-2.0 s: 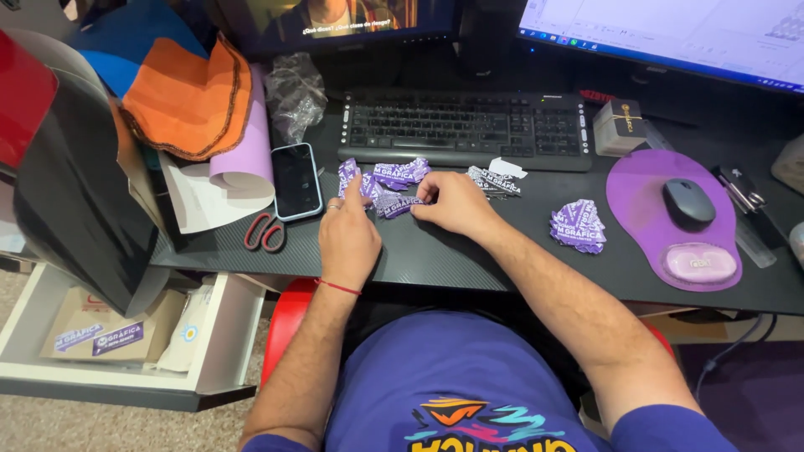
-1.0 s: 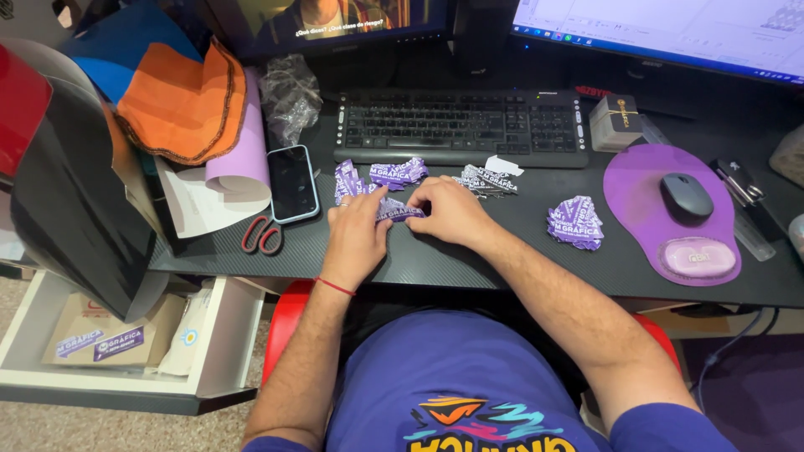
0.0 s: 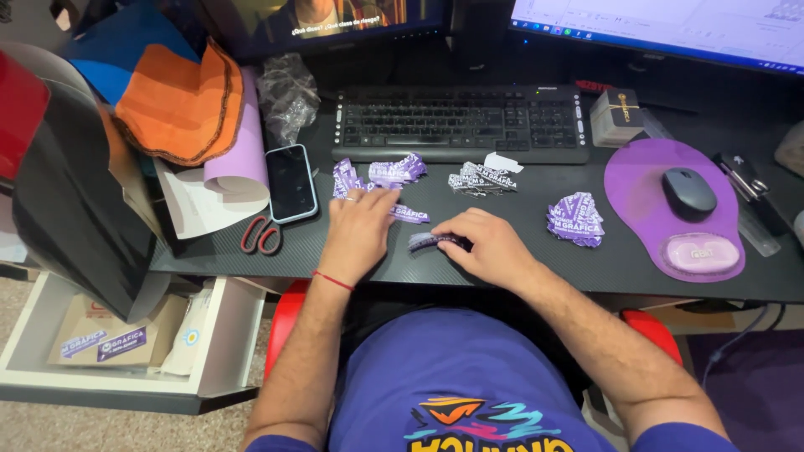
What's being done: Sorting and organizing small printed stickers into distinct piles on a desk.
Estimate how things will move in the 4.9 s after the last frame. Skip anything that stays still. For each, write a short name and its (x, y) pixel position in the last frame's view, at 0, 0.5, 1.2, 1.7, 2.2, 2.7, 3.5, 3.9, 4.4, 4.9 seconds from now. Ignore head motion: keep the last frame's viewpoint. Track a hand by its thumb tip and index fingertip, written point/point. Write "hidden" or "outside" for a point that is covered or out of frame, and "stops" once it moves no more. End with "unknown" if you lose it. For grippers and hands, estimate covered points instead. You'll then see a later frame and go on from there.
stack of purple stickers: (433, 240) (439, 234) (461, 245) (458, 238) (462, 239) (461, 242) (461, 246) (451, 243) (456, 247) (470, 242)
single purple sticker: (410, 215) (381, 211) stops
left hand: (389, 218)/(399, 197) (414, 240)/(425, 232) (444, 243)/(456, 244) (434, 246)/(442, 219) (446, 247)/(449, 226) (441, 247)/(449, 220) (436, 246)/(445, 214) (439, 247)/(449, 217) (441, 249)/(455, 226) (463, 257)/(472, 250)
right hand: (442, 243)/(435, 235) (451, 240)/(446, 221) (464, 249)/(448, 231) (462, 251)/(457, 226) (463, 249)/(454, 224) (464, 251)/(455, 228) (462, 256)/(462, 240) (455, 251)/(451, 238) (464, 247)/(461, 247) (477, 250)/(474, 241)

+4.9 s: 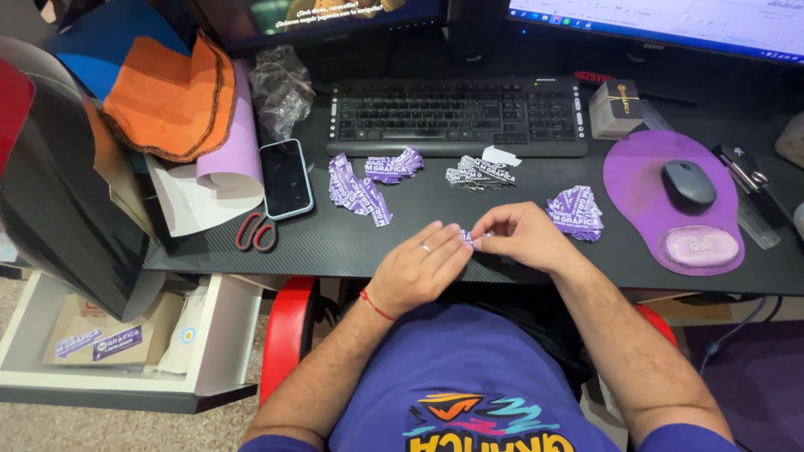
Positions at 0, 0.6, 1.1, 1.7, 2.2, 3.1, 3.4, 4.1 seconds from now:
stack of purple stickers: (393, 166) (393, 166) (397, 175) (412, 182) (415, 183) (423, 181) (423, 180) (419, 191)
left hand: (463, 254)/(473, 247) (380, 178)/(378, 159) (390, 179)/(382, 156) (401, 190)/(395, 176) (410, 201)/(405, 172) (405, 197)/(414, 171) (405, 195)/(417, 163) (401, 210)/(411, 170)
right hand: (477, 246)/(474, 237) (455, 208)/(453, 197) (414, 192)/(411, 183) (423, 194)/(411, 167) (423, 198)/(417, 179) (434, 186)/(424, 173) (434, 191)/(422, 174) (433, 197)/(421, 173)

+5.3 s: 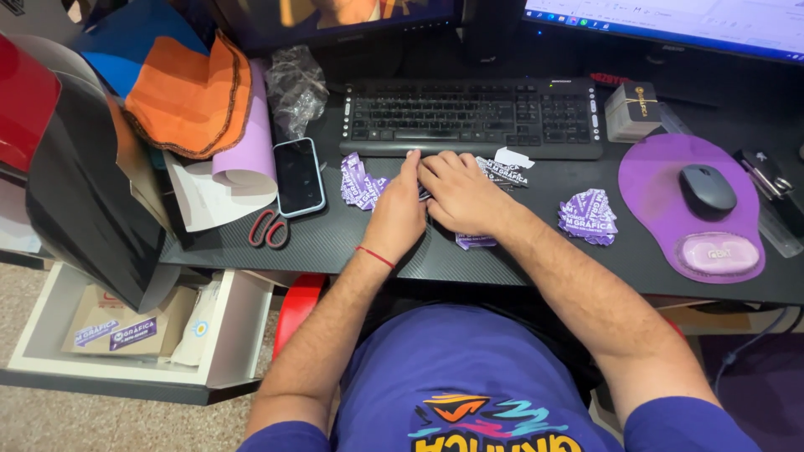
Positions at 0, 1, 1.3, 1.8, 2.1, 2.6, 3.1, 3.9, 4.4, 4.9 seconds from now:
left hand: (422, 202)/(415, 150) (424, 213)/(420, 192) (421, 220)/(417, 192) (423, 227)/(425, 193) (420, 228)/(427, 200) (425, 219)/(422, 207) (416, 207)/(420, 199) (402, 203)/(407, 182) (384, 201)/(390, 184) (406, 208)/(420, 199)
right hand: (429, 204)/(417, 171) (446, 207)/(443, 191) (439, 211)/(431, 194) (442, 204)/(432, 189) (442, 205)/(432, 191) (439, 206)/(433, 195) (435, 204)/(425, 189) (437, 203)/(423, 189) (436, 199)/(428, 198) (437, 200)/(429, 192)

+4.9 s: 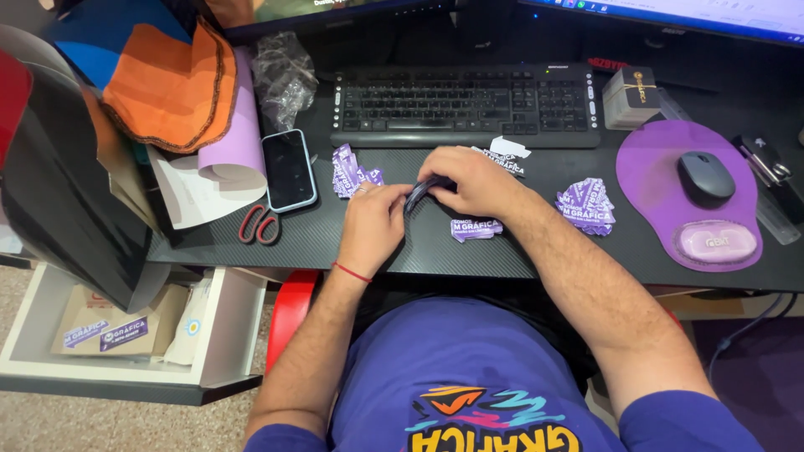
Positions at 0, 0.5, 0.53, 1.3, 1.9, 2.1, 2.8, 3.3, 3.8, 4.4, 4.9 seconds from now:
stack of purple stickers: (425, 188) (426, 187) (426, 188) (426, 192) (424, 197) (422, 191) (424, 199) (424, 203) (424, 204) (427, 205) (428, 195)
left hand: (400, 199)/(413, 190) (416, 204)/(421, 191) (418, 209)/(421, 191) (416, 217)/(419, 193) (433, 222)/(425, 189) (410, 212)/(420, 190) (410, 206)/(414, 192) stops
right hand: (431, 191)/(423, 182) (428, 196)/(417, 184) (428, 196)/(417, 183) (431, 196)/(412, 177) (432, 194)/(403, 171) (430, 189)/(411, 175) (429, 211)/(426, 197) (435, 223)/(433, 203) (435, 225)/(434, 208) (434, 224)/(435, 209) (440, 200)/(435, 190)

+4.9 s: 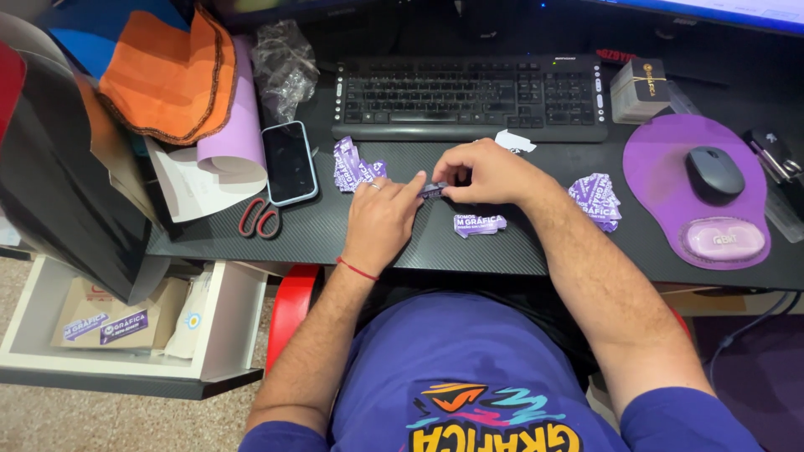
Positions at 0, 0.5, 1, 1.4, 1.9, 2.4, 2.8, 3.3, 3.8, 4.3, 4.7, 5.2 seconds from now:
stack of purple stickers: (432, 190) (431, 189) (433, 185) (426, 169) (440, 171) (437, 163) (429, 149) (418, 146) (412, 149) stops
left hand: (419, 199)/(426, 178) (418, 197)/(426, 185) (414, 199)/(426, 186) (413, 181)/(409, 164) (438, 191)/(420, 169) (433, 170)/(429, 164) (412, 149)/(407, 142) (401, 152)/(387, 140) (464, 224)/(455, 216) (465, 229)/(460, 219) (469, 231)/(465, 226) (462, 223)/(475, 215)
right hand: (444, 195)/(439, 184) (447, 191)/(442, 185) (444, 191)/(442, 187) (430, 191)/(427, 158) (437, 173)/(439, 161) (444, 173)/(438, 162) (470, 129)/(467, 118) (471, 131)/(468, 124) (490, 227)/(490, 218) (483, 241)/(492, 225) (489, 243)/(488, 229) (490, 228)/(487, 220)

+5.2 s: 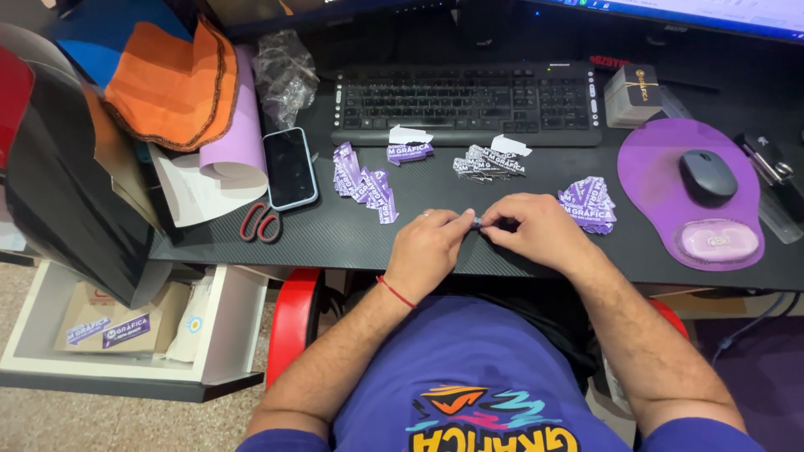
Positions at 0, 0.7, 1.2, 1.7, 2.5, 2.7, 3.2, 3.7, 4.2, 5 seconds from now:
stack of purple stickers: (479, 222) (451, 187) (409, 147) (409, 152) (419, 158) (440, 167) (495, 192) (491, 199) (481, 205) (478, 222)
stack of purple stickers: (410, 153) (410, 153) (410, 153) (409, 156) (419, 160) (439, 170) (495, 195) (491, 201) (481, 208) (478, 224)
white sticker: (410, 136) (410, 136) (410, 136) (410, 136) (410, 136) (410, 136) (415, 150) (419, 149) hidden hidden
left hand: (460, 227)/(473, 218) (434, 188)/(436, 177) (395, 147)/(389, 141) (401, 155)/(385, 142) (413, 170)/(409, 136) (427, 180)/(418, 140) (408, 162)/(388, 151) (413, 156)/(397, 135) (468, 217)/(467, 192) (469, 213)/(464, 187)
right hand: (488, 232)/(485, 223) (465, 195)/(462, 183) (420, 149)/(422, 140) (419, 155)/(428, 145) (427, 170)/(423, 142) (440, 184)/(435, 167) (503, 208)/(506, 192) (497, 214)/(499, 196) (499, 223)/(493, 206) (487, 233)/(482, 211)

